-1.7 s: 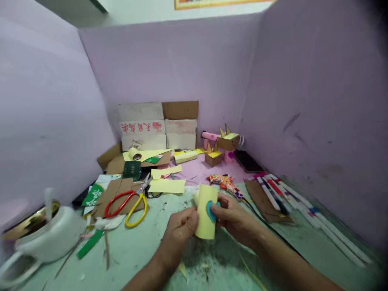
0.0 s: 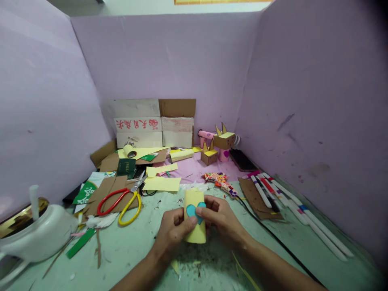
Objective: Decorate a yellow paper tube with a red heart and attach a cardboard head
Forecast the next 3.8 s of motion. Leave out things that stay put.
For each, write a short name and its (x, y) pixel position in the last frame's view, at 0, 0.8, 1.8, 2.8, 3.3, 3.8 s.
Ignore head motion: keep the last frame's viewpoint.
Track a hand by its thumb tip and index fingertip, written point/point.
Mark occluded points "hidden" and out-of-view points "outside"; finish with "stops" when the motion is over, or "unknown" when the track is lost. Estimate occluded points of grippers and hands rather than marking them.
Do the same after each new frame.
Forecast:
yellow paper tube with blue heart: (195, 216) (193, 211) (197, 218) (192, 225) (174, 207) (180, 207)
plain yellow paper tube: (194, 194) (194, 194) (194, 194) (194, 194) (194, 194) (198, 203)
left hand: (200, 216)/(203, 224) (199, 211)/(196, 220) (202, 220)/(200, 225) (197, 213)/(198, 217) (178, 196)/(175, 207) (183, 196)/(182, 206)
right hand: (194, 209)/(193, 208) (196, 201)/(202, 206) (194, 210)/(193, 207) (191, 229)/(191, 216) (218, 180)/(216, 185) (200, 209)/(199, 199)

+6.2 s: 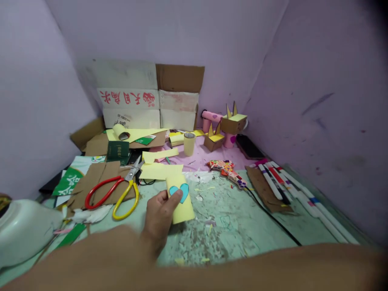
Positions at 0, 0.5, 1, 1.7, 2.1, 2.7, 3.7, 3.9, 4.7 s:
yellow paper tube with blue heart: (180, 199) (168, 190) (170, 189) (196, 202) (196, 201) (196, 202) (183, 200) (184, 200) (198, 212)
plain yellow paper tube: (189, 144) (179, 137) (190, 155) (218, 199) (218, 198) (217, 198) (188, 153) (185, 148) (188, 148)
left hand: (184, 188)/(183, 196) (173, 181)/(172, 184) (172, 181)/(173, 186) (202, 208)/(201, 202) (200, 210)/(201, 206) (199, 212)/(201, 211) (188, 195)/(188, 194) (189, 196)/(189, 195) (210, 216)/(206, 210)

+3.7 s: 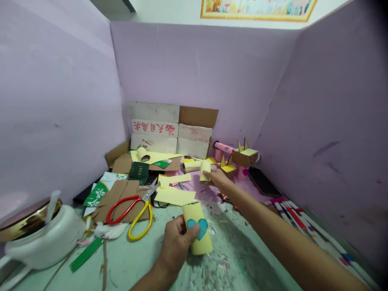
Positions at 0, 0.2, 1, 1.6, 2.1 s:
yellow paper tube with blue heart: (198, 229) (198, 229) (212, 245) (209, 242) (211, 248)
left hand: (204, 224)/(202, 223) (204, 225)/(203, 225) (226, 249)/(220, 245) (219, 241)/(213, 243) (220, 244)/(215, 246)

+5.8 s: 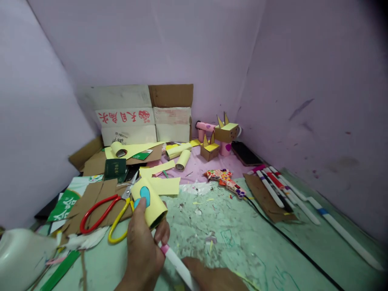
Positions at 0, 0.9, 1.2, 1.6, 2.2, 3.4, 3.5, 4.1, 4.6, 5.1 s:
yellow paper tube with blue heart: (149, 202) (159, 205) (163, 206) (167, 210) (178, 214) (198, 227) (197, 226) (198, 224) (197, 224) (201, 229)
white marker with pink band: (180, 268) (208, 242) (196, 232) (196, 238) outside (220, 208) (219, 208) (223, 212) (224, 214) (219, 212)
small white marker cap: (156, 238) (171, 244) (176, 246) (177, 244) (353, 239) hidden hidden hidden hidden hidden

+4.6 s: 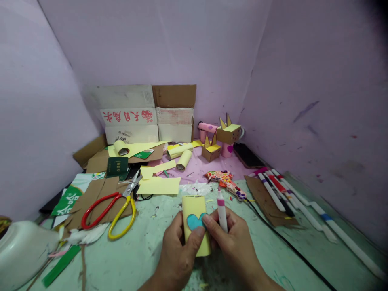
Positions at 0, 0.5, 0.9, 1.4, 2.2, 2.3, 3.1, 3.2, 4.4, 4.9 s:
yellow paper tube with blue heart: (196, 225) (200, 229) (199, 232) (192, 224) (195, 224) stops
white marker with pink band: (222, 215) (218, 213) (218, 214) (232, 202) (238, 216) (228, 215) (225, 211) (224, 212) (220, 214) (218, 214)
left hand: (204, 222)/(201, 220) (207, 228)/(206, 222) (202, 225)/(203, 227) (197, 217)/(195, 223) (199, 219)/(198, 224) (199, 219)/(199, 224) (203, 219)/(199, 228) (203, 220)/(200, 228) (202, 221)/(201, 228) (202, 223)/(200, 230)
right hand: (202, 213)/(211, 227) (199, 220)/(196, 217) (197, 221)/(197, 222) (223, 192)/(226, 176) (242, 202)/(221, 216) (235, 203)/(207, 202) (202, 217)/(199, 220) (201, 218)/(198, 221) (200, 219)/(197, 224) (198, 219)/(196, 226)

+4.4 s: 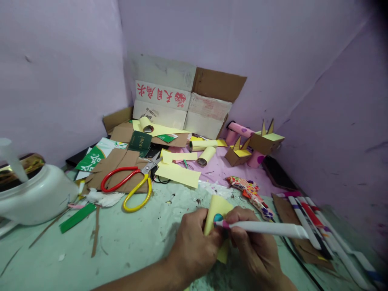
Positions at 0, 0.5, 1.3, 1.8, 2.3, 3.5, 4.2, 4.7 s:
white marker with pink band: (263, 228) (262, 228) (260, 219) (260, 217) (258, 218) (256, 210) (258, 212) (260, 214)
left hand: (228, 225)/(221, 231) (226, 227)/(220, 233) (229, 224)/(224, 229) (227, 226)/(224, 230) (227, 223)/(225, 229) (226, 225)/(223, 230) (234, 222)/(225, 223) (234, 221)/(224, 219)
right hand: (235, 225)/(225, 228) (233, 224)/(225, 229) (232, 215)/(224, 222) (230, 211)/(222, 219) (227, 213)/(222, 221) (230, 206)/(224, 214) (234, 206)/(228, 213) (235, 210)/(231, 218)

